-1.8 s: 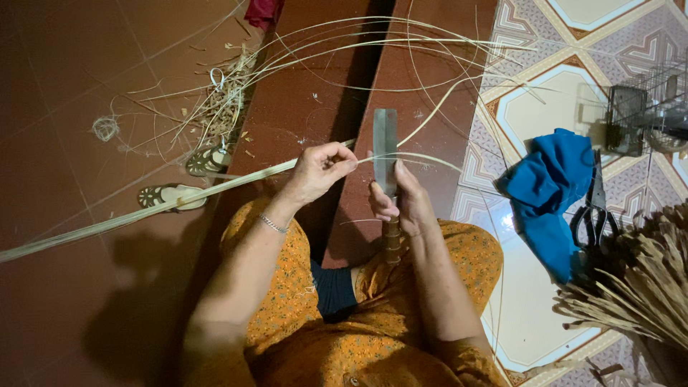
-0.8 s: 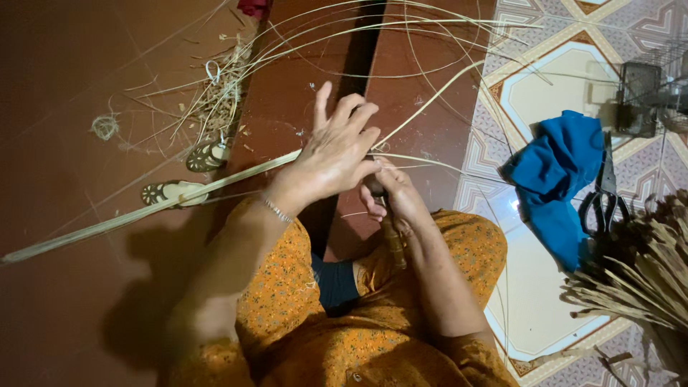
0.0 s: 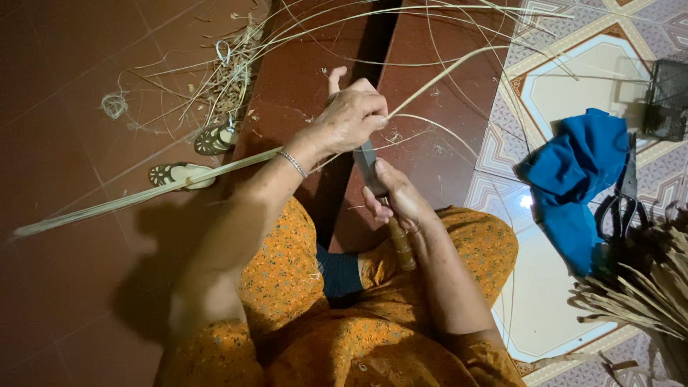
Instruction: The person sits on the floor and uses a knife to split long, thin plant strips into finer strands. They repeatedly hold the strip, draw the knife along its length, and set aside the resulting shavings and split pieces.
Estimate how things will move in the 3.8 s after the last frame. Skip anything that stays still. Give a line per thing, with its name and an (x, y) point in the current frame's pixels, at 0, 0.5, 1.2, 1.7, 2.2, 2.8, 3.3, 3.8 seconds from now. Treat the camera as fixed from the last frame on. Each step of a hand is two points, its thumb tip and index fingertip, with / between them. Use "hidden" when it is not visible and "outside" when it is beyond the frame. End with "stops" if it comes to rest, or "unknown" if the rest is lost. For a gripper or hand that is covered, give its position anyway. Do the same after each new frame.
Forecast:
knife with wooden handle: (381, 193) (382, 193) (394, 184) (403, 185) (405, 166) (398, 170) (461, 143) (410, 159)
thin plant strip split into two strands: (389, 118) (401, 124) (408, 107) (372, 103) (381, 117) (393, 119) (389, 122) (396, 123)
left hand: (385, 121)/(380, 131) (397, 129)/(391, 137) (376, 112)/(370, 81) (359, 118)/(363, 114) (366, 127)/(371, 122) (376, 135)/(368, 141) (378, 136)/(382, 133) (377, 138)/(379, 136)
right hand: (379, 159)/(364, 171) (383, 153)/(366, 168) (402, 150)/(379, 151) (414, 153)/(381, 153) (420, 146)/(398, 127) (400, 150)/(398, 125) (476, 131)/(456, 109) (420, 142)/(410, 113)

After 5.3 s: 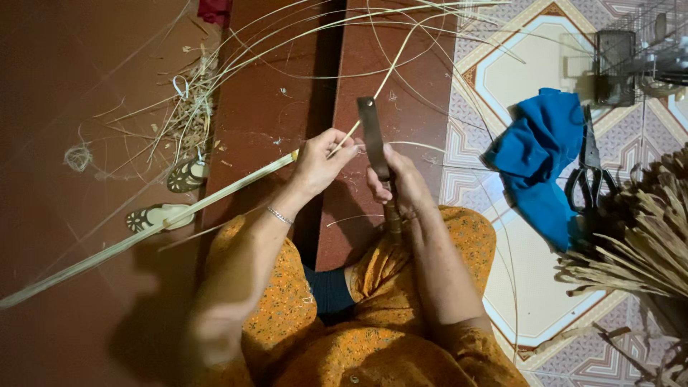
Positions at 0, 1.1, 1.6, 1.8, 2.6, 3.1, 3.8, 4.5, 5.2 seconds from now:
knife with wooden handle: (381, 172) (400, 146) (377, 160) (367, 168) (422, 145) (458, 133) (475, 135) (471, 127) (472, 121)
thin plant strip split into two strands: (355, 129) (337, 148) (351, 153) (343, 160) (346, 131) (334, 111) (369, 87) (382, 74) (375, 75)
left hand: (354, 147)/(350, 146) (186, 199)/(188, 199) (288, 182)/(280, 142) (330, 175)/(326, 147) (299, 144)/(299, 140) (244, 132)/(244, 130) (390, 231)/(407, 215) (317, 123)/(308, 116) (271, 122)/(261, 113)
right hand: (386, 143)/(360, 151) (418, 118)/(382, 119) (389, 131)/(355, 140) (376, 138)/(341, 147) (447, 117)/(411, 112) (487, 111)/(458, 103) (507, 116)/(478, 99) (505, 107)/(478, 89) (502, 106)/(474, 88)

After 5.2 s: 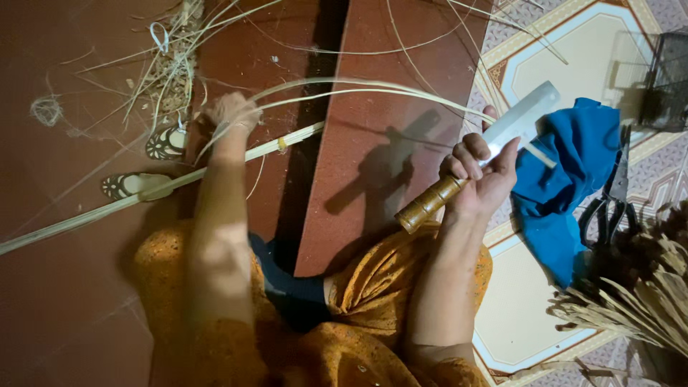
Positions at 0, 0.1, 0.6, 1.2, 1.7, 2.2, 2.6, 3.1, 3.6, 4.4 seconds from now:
knife with wooden handle: (484, 151) (474, 151) (472, 146) (507, 120) (464, 142) (473, 142) (465, 139) (452, 140) (449, 133) (403, 153)
thin plant strip split into two strands: (376, 86) (367, 87) (361, 67) outside (450, 13) (432, 23) outside outside (344, 16) (344, 16)
tied bundle of long plant strips: (156, 189) (156, 189) (156, 189) (156, 189) (156, 189) (156, 189) (156, 189) (156, 189) (156, 189) (141, 178)
left hand: (256, 104)/(247, 90) (280, 126)/(265, 74) (216, 16)/(221, 20) outside (391, 49)/outside (456, 44)/(466, 38) (424, 8)/(430, 10) outside (265, 90)/(264, 81) (237, 135)/(240, 125)
right hand: (522, 139)/(493, 113) (511, 137)/(482, 114) (515, 128)/(489, 115) (547, 94)/(507, 90) (509, 123)/(478, 106) (515, 123)/(483, 108) (503, 117)/(470, 106) (491, 117)/(458, 104) (480, 118)/(457, 115) (399, 138)/(384, 133)

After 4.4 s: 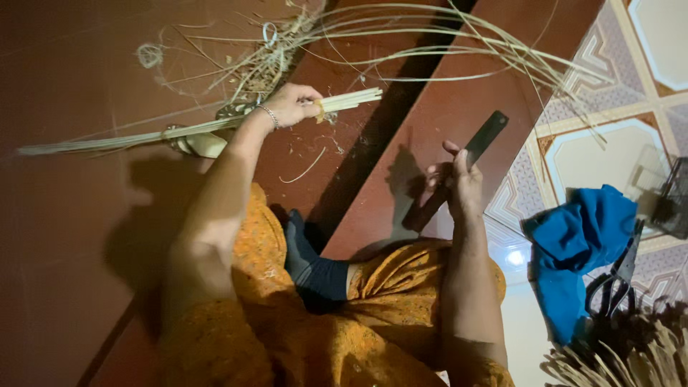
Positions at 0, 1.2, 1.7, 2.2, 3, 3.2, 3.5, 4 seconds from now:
knife with wooden handle: (460, 167) (426, 151) (436, 154) (614, 183) (661, 217) (669, 229) (638, 256) (557, 210)
tied bundle of long plant strips: (204, 128) (179, 149) (171, 155) (147, 153) (99, 172) stops
long straight plant strip: hidden (361, 137) (366, 140) (425, 144) (449, 182) (459, 177) (478, 171) (576, 201)
left hand: (320, 112)/(323, 106) (339, 141)/(337, 127) (336, 141)/(334, 132) (289, 147)/(289, 138) (343, 181)/(358, 168) (352, 166)/(357, 165) (419, 160)/(415, 173) (418, 184)/(434, 164)
right hand: (463, 152)/(447, 147) (395, 139)/(398, 142) (409, 141)/(409, 146) (654, 154)/(623, 164) outside/(677, 193) outside/(678, 193) (664, 195)/(652, 190) (547, 187)/(532, 190)

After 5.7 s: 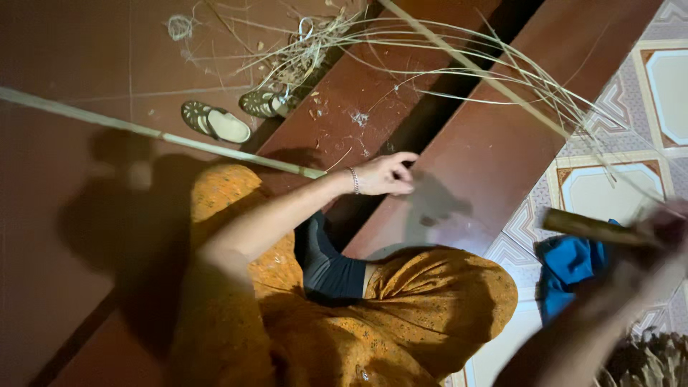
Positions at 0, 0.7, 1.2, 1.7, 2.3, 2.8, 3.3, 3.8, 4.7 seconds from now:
knife with wooden handle: (645, 236) (473, 188) (458, 201) (470, 192) (428, 187) (453, 187) (465, 185) (435, 185) (452, 186)
long straight plant strip: (478, 72) (353, 120) (359, 118) (388, 137) (410, 156) (420, 156) (426, 151) (407, 159) (386, 151)
left hand: (410, 191)/(413, 166) (397, 108)/(406, 110) (418, 122)/(423, 119) (414, 142)/(410, 123) (400, 155)/(395, 155) (374, 153)/(371, 152) (341, 142)/(341, 141) (380, 161)/(378, 161) (344, 145)/(342, 146)
right hand: outside (502, 172)/(474, 158) (471, 165)/(470, 141) (477, 182)/(474, 185) (430, 176)/(431, 160) (457, 178)/(464, 166) (470, 174)/(478, 164) (439, 174)/(444, 163) (456, 173)/(462, 167)

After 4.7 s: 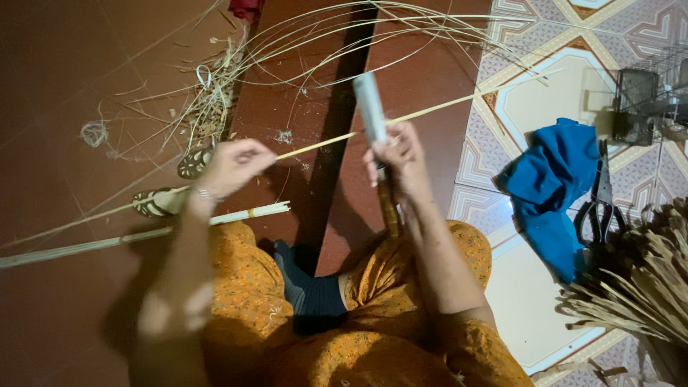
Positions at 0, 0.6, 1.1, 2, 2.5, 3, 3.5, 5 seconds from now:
knife with wooden handle: (380, 154) (377, 155) (408, 144) (365, 175) (330, 205) (346, 185) (354, 177) (351, 195)
long straight plant strip: (306, 148) (285, 162) (258, 160) (197, 196) (193, 197) (183, 189) (193, 194) (198, 201)
left hand: (269, 160)/(270, 161) (294, 160)/(294, 161) (255, 162)/(254, 166) (293, 155)/(296, 153) (293, 145)/(299, 143) (292, 140)/(297, 138) (307, 150)/(309, 149) (323, 169)/(323, 168)
right hand: (376, 140)/(381, 131) (375, 143)/(381, 132) (407, 132)/(417, 120) (361, 149)/(365, 121) (306, 190)/(311, 165) (320, 172)/(330, 137) (364, 145)/(332, 140) (363, 174)/(329, 165)

